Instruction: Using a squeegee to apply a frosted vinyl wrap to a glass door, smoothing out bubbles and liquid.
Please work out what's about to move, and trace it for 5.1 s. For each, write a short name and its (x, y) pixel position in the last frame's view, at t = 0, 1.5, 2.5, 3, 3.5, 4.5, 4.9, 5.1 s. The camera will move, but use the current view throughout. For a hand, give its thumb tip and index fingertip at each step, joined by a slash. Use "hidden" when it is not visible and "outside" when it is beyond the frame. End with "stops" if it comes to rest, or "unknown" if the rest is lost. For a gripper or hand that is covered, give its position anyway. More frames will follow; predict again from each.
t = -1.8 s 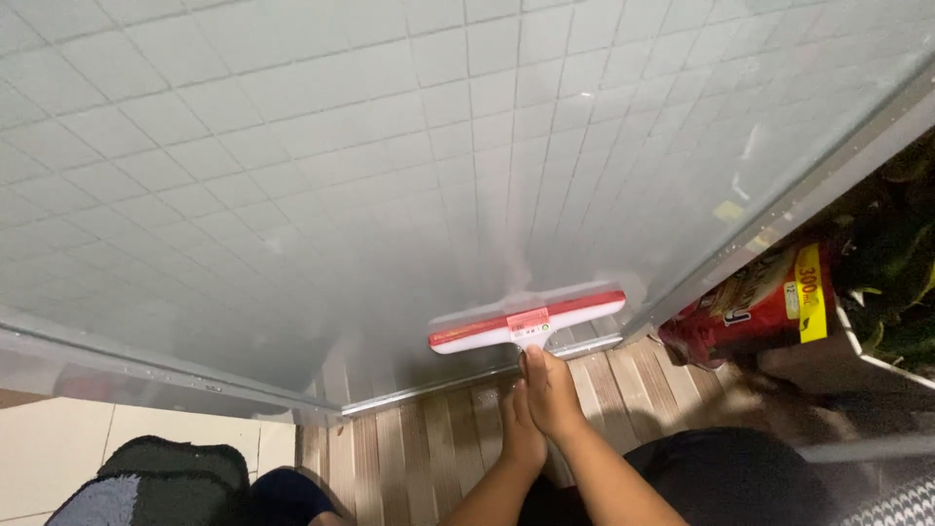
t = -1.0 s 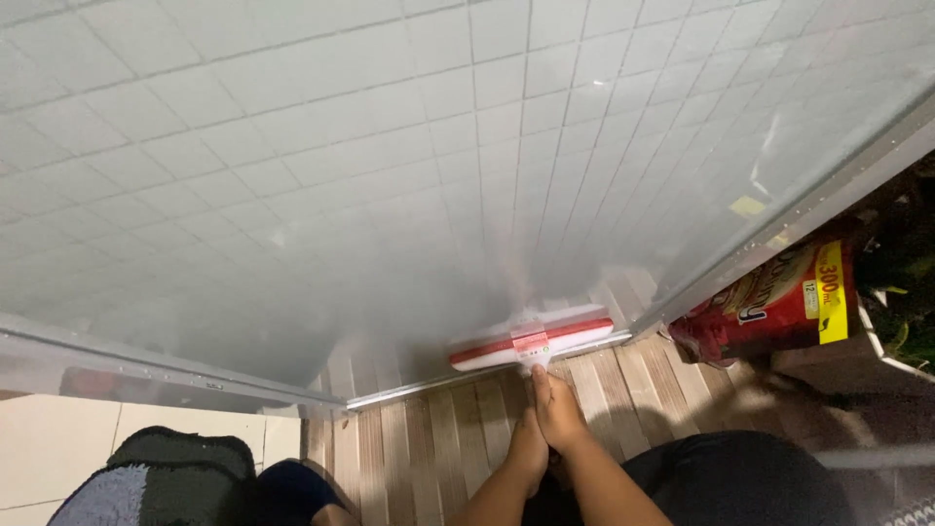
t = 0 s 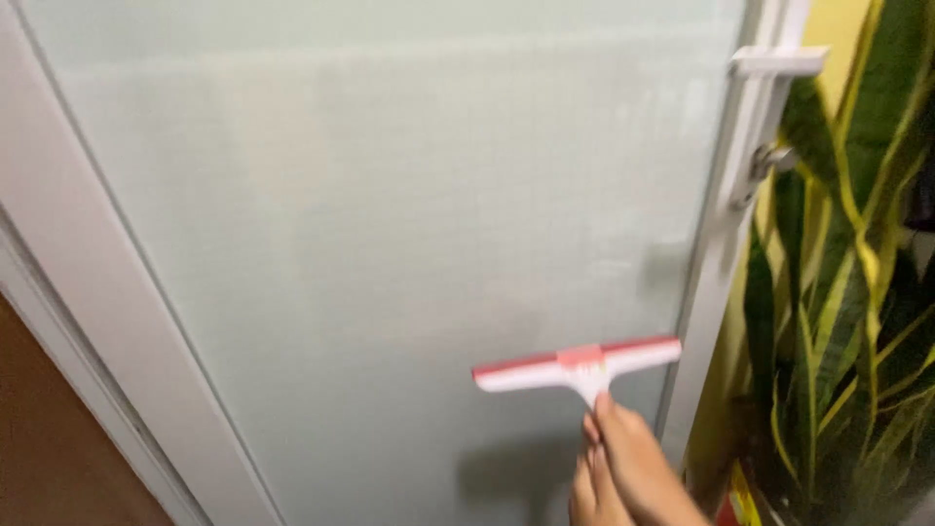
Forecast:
red and white squeegee: (587, 380) (635, 137) (627, 245) (624, 288) (621, 314) (616, 419) (614, 445) (615, 458)
left hand: (601, 429)/(603, 407) (643, 211)/(681, 243) (626, 312)/(663, 346) (617, 352)/(650, 383) (615, 379)/(649, 406) (613, 480)/(628, 471) (611, 506)/(627, 498) (611, 520)/(625, 513)
right hand: (603, 398)/(597, 446) (639, 144)/(624, 219) (634, 249)/(623, 317) (632, 289)/(625, 351) (630, 315)/(628, 376) (624, 422)/(619, 475) (623, 448)/(617, 501) (622, 462)/(618, 516)

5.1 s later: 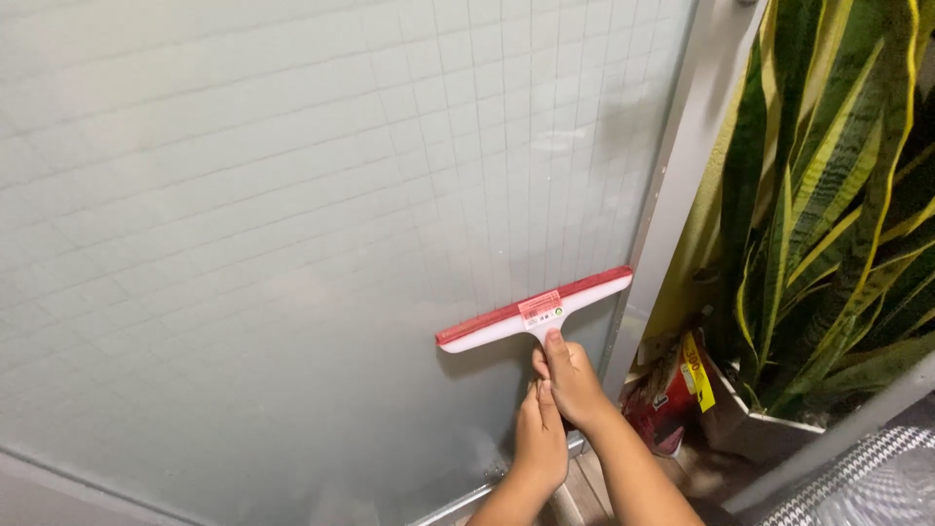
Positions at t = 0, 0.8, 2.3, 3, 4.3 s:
red and white squeegee: (546, 324) (547, 384) (546, 439) (546, 453) (503, 388)
left hand: (543, 383)/(557, 371) (542, 435)/(551, 413) (537, 461)/(547, 455) (545, 482)/(558, 490) (450, 443)/(424, 458)
right hand: (553, 328)/(550, 379) (553, 386)/(549, 431) (544, 442)/(540, 472) (547, 461)/(542, 493) (518, 460)/(524, 481)

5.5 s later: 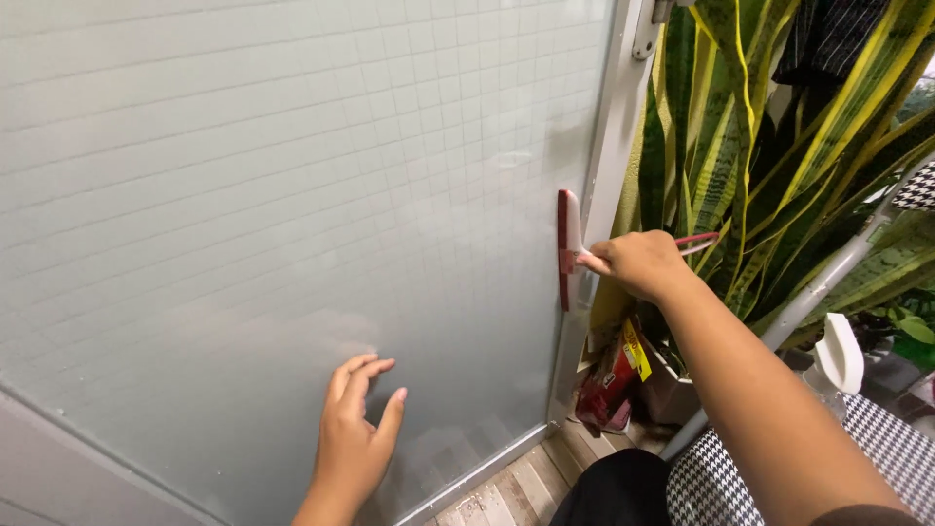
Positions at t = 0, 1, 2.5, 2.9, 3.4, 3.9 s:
red and white squeegee: (580, 259) (570, 246) (393, 304) (278, 98) (148, 134) (94, 188)
left hand: (398, 396)/(394, 367) (398, 400)/(397, 372) (371, 490)/(375, 436) (341, 451)/(301, 361) (259, 430)/(208, 363) (240, 429)/(166, 369)
right hand: (578, 263)/(606, 269) (568, 249)/(597, 262) (388, 317)/(402, 339) (257, 104)/(315, 148) (125, 132)/(163, 177) (67, 190)/(117, 231)

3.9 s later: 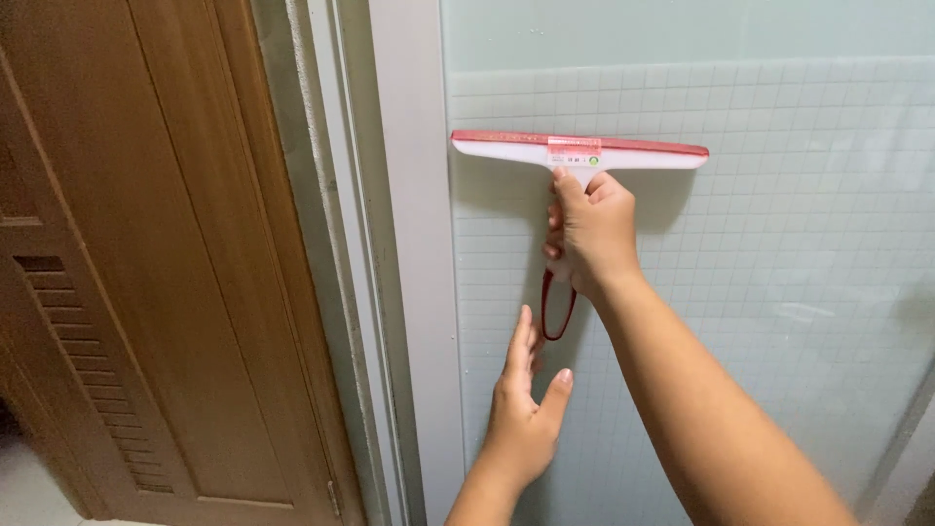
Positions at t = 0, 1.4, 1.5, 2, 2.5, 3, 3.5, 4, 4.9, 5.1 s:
red and white squeegee: (574, 169) (563, 246) (563, 247) (567, 267) (567, 303) (567, 328) (582, 358) (572, 406) (574, 491) (576, 502)
left hand: (562, 372)/(525, 309) (547, 361)/(562, 367) (547, 363)/(562, 373) (554, 385)/(569, 402) (555, 433)/(576, 433) (560, 449)/(580, 450) (560, 498)/(590, 475) (557, 523)/(580, 503) outside outside
right hand: (560, 168)/(568, 199) (547, 244)/(575, 277) (547, 245)/(572, 278) (550, 266)/(584, 301) (552, 301)/(585, 336) (553, 325)/(593, 359) (566, 353)/(603, 389) (558, 404)/(580, 433) (560, 488)/(575, 509) (560, 502)/(576, 522)

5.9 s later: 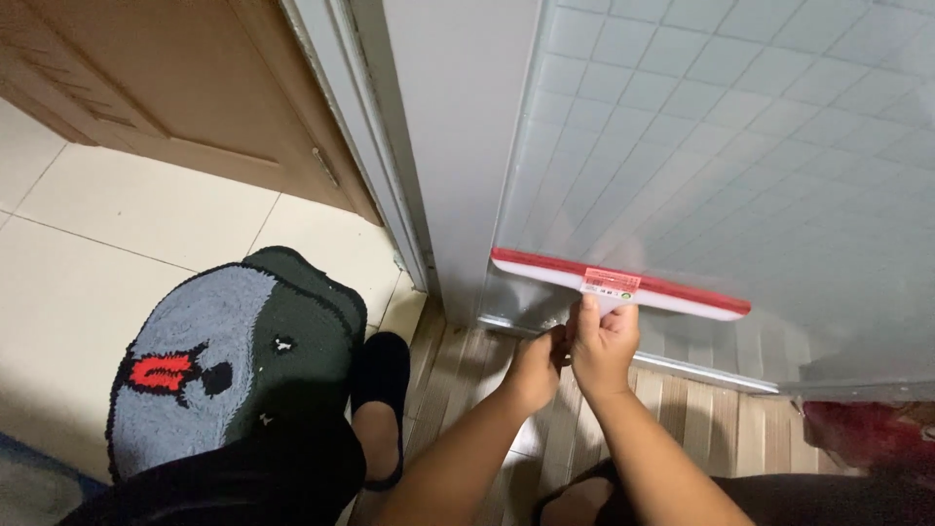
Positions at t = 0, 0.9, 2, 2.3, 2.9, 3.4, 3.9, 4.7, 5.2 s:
red and white squeegee: (608, 300) (581, 320) (868, 117) outside hidden hidden hidden hidden hidden
left hand: (557, 352)/(575, 338) (558, 369)/(567, 360) (730, 424)/(655, 249) (790, 182)/(780, 95) unknown
right hand: (589, 297)/(596, 307) (569, 326)/(573, 335) (813, 165)/(774, 149) (753, 64)/(648, 63) unknown

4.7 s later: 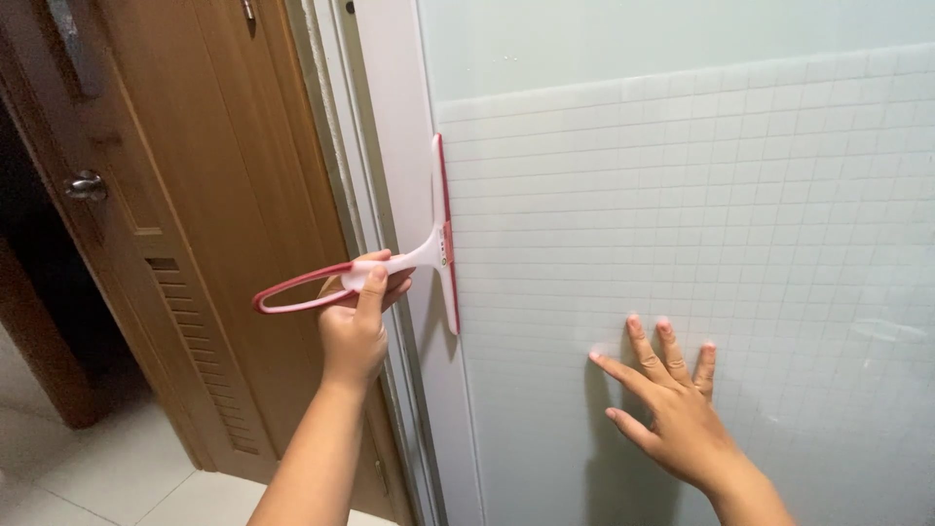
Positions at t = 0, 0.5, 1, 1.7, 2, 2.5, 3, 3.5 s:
red and white squeegee: (431, 251) (439, 268) (464, 326) (448, 329) (443, 338) (476, 402) (459, 413) (462, 448)
left hand: (379, 269)/(389, 259) (383, 287)/(393, 276) (413, 347)/(423, 334) (394, 356)/(402, 342) (397, 369)/(404, 356) (433, 430)/(443, 417) (416, 453)/(423, 437) (420, 483)/(427, 469)
right hand: (614, 412)/(594, 358) (614, 412)/(594, 361) (611, 413)/(591, 366) (617, 417)/(595, 373) (617, 419)/(595, 375) (606, 438)/(582, 391) stops

